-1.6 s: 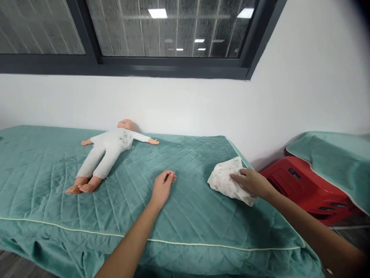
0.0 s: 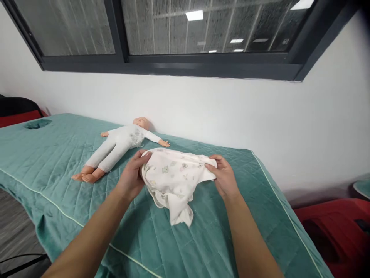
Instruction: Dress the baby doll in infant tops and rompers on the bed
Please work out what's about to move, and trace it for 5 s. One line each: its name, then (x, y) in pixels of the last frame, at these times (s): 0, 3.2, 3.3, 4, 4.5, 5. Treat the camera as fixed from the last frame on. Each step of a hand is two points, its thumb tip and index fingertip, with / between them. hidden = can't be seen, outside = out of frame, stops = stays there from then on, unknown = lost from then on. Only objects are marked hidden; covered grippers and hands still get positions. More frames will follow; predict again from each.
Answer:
white long-sleeved baby top: (173, 176) (191, 187) (191, 189) (188, 190) (169, 188) (170, 205)
white patterned baby pants: hidden (237, 220) (231, 218) (276, 231) stops
left hand: (152, 153)/(150, 157) (160, 167)/(162, 167) (161, 167)/(163, 167) (160, 170)/(163, 167) (133, 178)/(136, 175) (168, 179)/(172, 168)
right hand: (204, 164)/(208, 158) (233, 216)/(241, 192) (224, 213)/(229, 193) (264, 222)/(270, 192) (188, 174)/(187, 169) (173, 176)/(173, 177)

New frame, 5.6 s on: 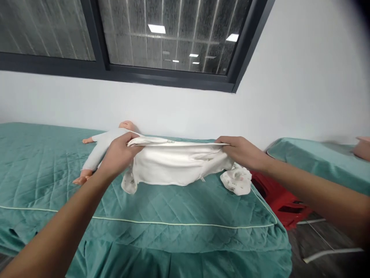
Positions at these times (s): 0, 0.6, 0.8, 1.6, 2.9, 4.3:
white long-sleeved baby top: (176, 162) (174, 176) (173, 176) (178, 164) (176, 163) (171, 162)
left hand: (143, 143)/(144, 141) (170, 172)/(172, 171) (169, 167)/(167, 162) (169, 151)/(165, 147) unknown
right hand: (227, 148)/(215, 150) (178, 169)/(178, 165) (174, 166)/(179, 164) (183, 152)/(188, 148) (180, 155)/(185, 150) (175, 163)/(175, 162)

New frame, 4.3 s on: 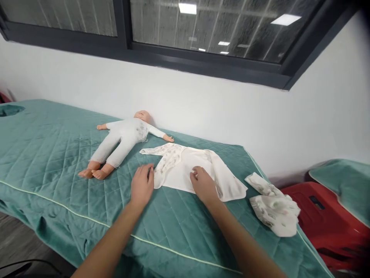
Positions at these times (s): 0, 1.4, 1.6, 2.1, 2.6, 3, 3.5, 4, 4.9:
left hand: (154, 169)/(156, 166) (169, 178)/(176, 169) (172, 184)/(180, 175) (185, 188)/(186, 182) (164, 167)/(165, 166) (166, 171)/(168, 166) (168, 171)/(171, 169) (169, 148)/(166, 151) (191, 163)/(188, 156)
right hand: (193, 172)/(192, 170) (192, 152)/(193, 150) (192, 153)/(193, 151) (193, 156)/(193, 153) (183, 149)/(182, 143) (180, 157)/(177, 155) (173, 155)/(175, 149) (174, 155)/(175, 149) (185, 175)/(181, 161)

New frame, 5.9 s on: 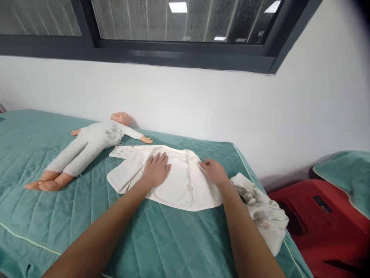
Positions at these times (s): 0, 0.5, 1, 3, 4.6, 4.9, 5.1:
white long-sleeved baby top: (172, 177) (170, 177) (170, 178) (163, 171) stops
left hand: (170, 165)/(169, 156) (149, 185)/(152, 174) (145, 188)/(142, 195) unknown
right hand: (200, 162)/(203, 168) (207, 166)/(213, 175) (207, 167)/(211, 174) (221, 162)/(224, 162) (228, 165)/(226, 157) (172, 168)/(178, 168) (176, 167)/(181, 169)

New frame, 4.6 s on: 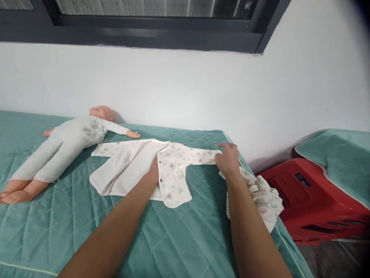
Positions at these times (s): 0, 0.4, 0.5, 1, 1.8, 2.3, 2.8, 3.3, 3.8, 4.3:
white long-sleeved baby top: (153, 166) (152, 165) (151, 166) (152, 169) (154, 168) (155, 168) (157, 168) (159, 168) stops
right hand: (219, 153)/(216, 145) (161, 161)/(167, 161) (166, 160)/(171, 162) (203, 149)/(203, 148) (184, 163)/(192, 173) (170, 161)/(168, 164) (165, 161)/(167, 150) (169, 154)/(178, 144) (171, 150)/(177, 140) (163, 155)/(174, 148)

